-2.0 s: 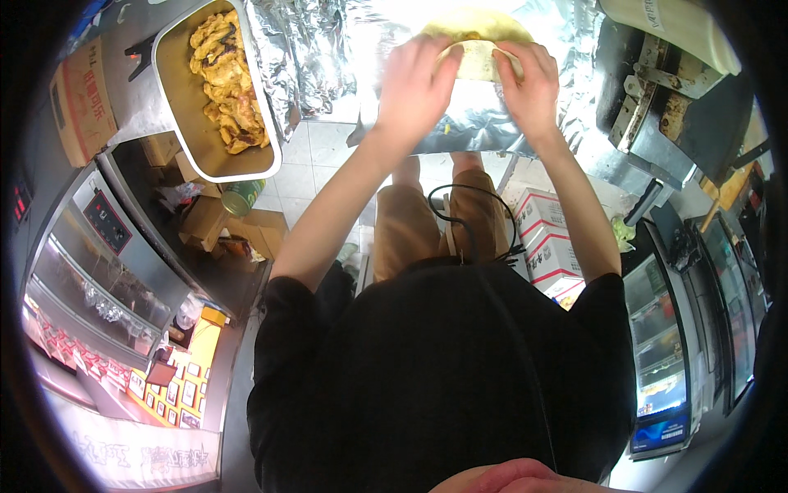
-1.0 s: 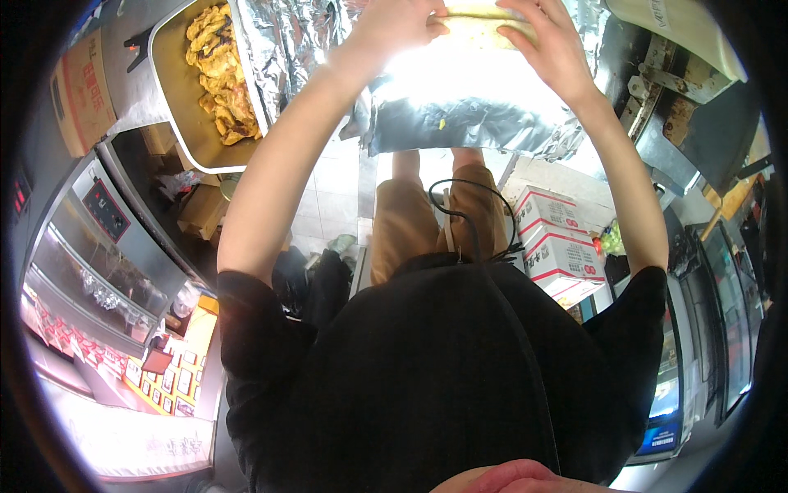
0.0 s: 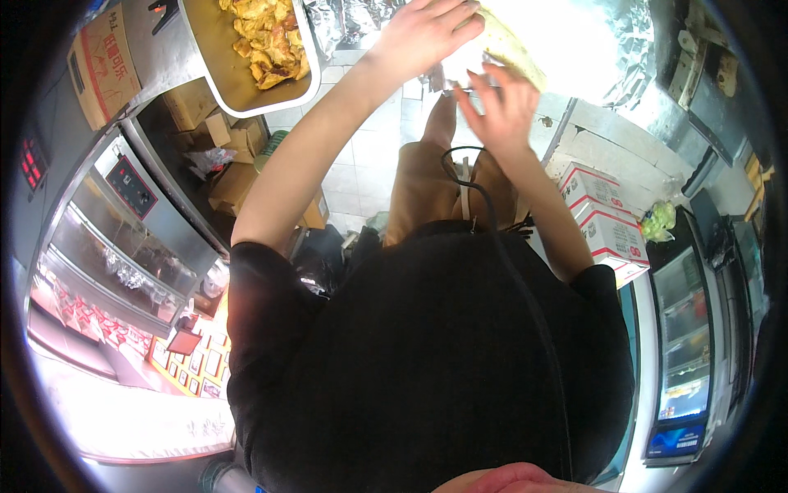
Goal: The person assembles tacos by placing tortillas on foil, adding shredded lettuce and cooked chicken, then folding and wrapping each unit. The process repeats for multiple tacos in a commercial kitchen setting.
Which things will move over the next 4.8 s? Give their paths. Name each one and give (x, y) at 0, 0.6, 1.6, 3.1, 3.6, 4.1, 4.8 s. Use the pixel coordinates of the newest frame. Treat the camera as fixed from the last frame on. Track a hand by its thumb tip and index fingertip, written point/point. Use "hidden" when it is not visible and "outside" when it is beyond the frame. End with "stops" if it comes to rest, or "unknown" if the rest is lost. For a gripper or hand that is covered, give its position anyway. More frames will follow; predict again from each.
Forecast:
aluminum foil wrapper: (517, 52) (497, 54) (507, 9) outside outside outside outside
left hand: (451, 43)/(473, 21) (467, 30)/(467, 16) outside outside outside outside outside
right hand: (460, 89)/(471, 71) (464, 81)/(465, 69) (521, 23)/outside (538, 7)/outside (569, 24)/(571, 47) (567, 20)/outside outside

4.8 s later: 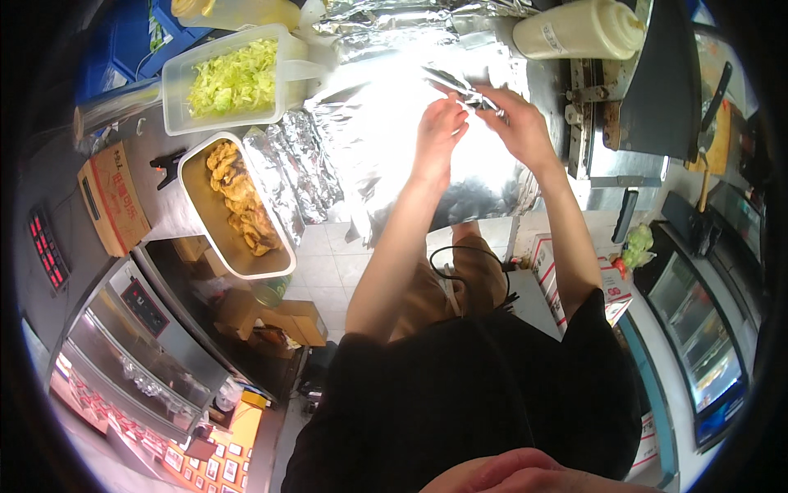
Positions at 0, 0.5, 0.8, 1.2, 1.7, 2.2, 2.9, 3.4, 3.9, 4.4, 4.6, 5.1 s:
aluminum foil wrapper: (461, 94) (447, 81) outside outside outside outside hidden hidden hidden hidden hidden hidden
round flour tortilla: hidden hidden hidden hidden outside outside hidden hidden (512, 197) (450, 174) (434, 158) (436, 158)
left hand: (455, 103)/(455, 103) (470, 114)/(461, 90) outside (414, 1)/outside (436, 3)/outside outside outside outside (466, 201)/(469, 169) (401, 170)/(391, 161) (419, 166)/(402, 148) (457, 172)/(451, 138)
right hand: (483, 115)/(477, 92) (466, 159)/(481, 135) (486, 159)/(492, 140) outside outside unknown

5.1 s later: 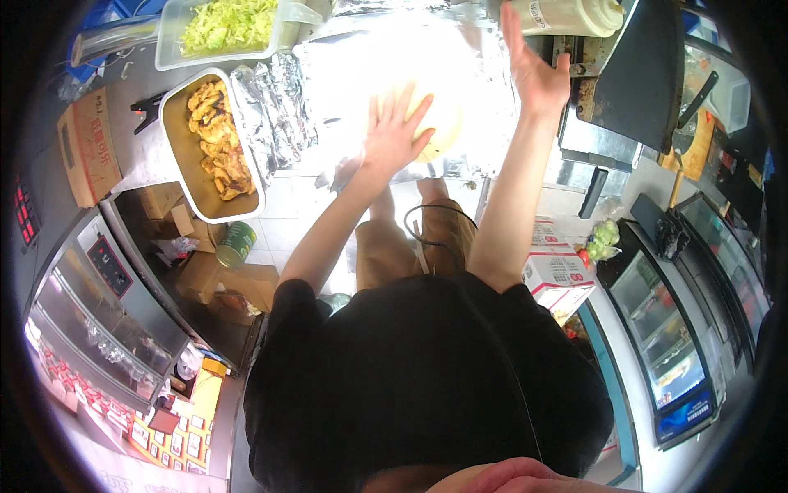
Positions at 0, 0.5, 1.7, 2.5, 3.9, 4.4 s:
white sauce squeeze bottle: (566, 15) (597, 109) (541, 87) (559, 12) stops
handful of shredded lettuce: hidden hidden hidden hidden (380, 48) (407, 111)
left hand: (431, 132)/(429, 98) (414, 185)/(412, 155) (319, 265)/(314, 257) (334, 286)/(335, 284) (273, 162)/(255, 138) (393, 127)/(396, 102)
right hand: (565, 48)/(524, 24) (648, 139)/(637, 69) (583, 112)/(564, 68) outside (373, 72)/(369, 54) (419, 124)/(416, 108)

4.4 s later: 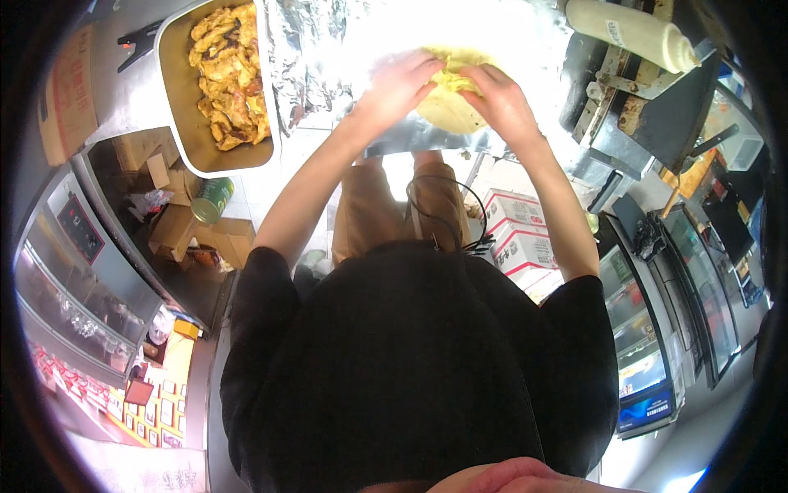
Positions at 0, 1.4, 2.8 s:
handful of shredded lettuce: (453, 76) (394, 105) (394, 105)
piece of cooked chicken: hidden (217, 36) (251, 114)
left hand: (432, 89)/(443, 65) (317, 205)/(311, 203) (249, 144)/(264, 127)
right hand: (464, 93)/(465, 76) (226, 46)/(219, 27) (241, 99)/(240, 79)

